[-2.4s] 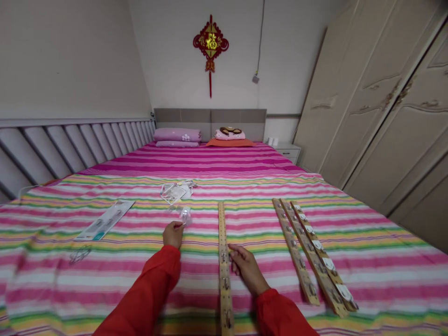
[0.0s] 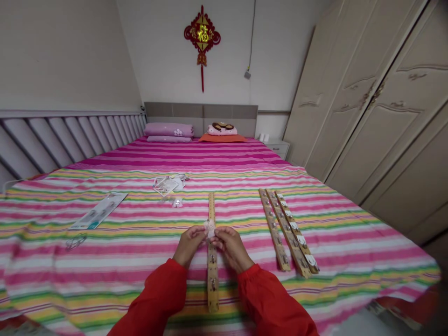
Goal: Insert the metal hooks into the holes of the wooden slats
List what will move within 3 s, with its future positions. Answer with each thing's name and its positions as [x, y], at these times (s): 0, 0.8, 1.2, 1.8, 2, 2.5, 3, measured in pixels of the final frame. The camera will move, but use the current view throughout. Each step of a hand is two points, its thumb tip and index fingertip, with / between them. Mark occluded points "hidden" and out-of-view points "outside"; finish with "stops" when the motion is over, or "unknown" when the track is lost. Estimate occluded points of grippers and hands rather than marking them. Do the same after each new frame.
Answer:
clear-backed metal hook: [210, 229] [213, 217] [213, 217] [213, 219] stops
left hand: [209, 230]/[206, 228] [210, 215]/[211, 211] [211, 220]/[211, 220] [211, 219]/[209, 220] [209, 221]/[210, 221] [208, 224]/[211, 220] [210, 223]/[214, 220]
right hand: [214, 230]/[217, 231] [219, 219]/[215, 219] [218, 210]/[215, 206] [215, 218]/[218, 218] [216, 218]/[218, 219] [216, 219]/[218, 220] [216, 221]/[215, 218]

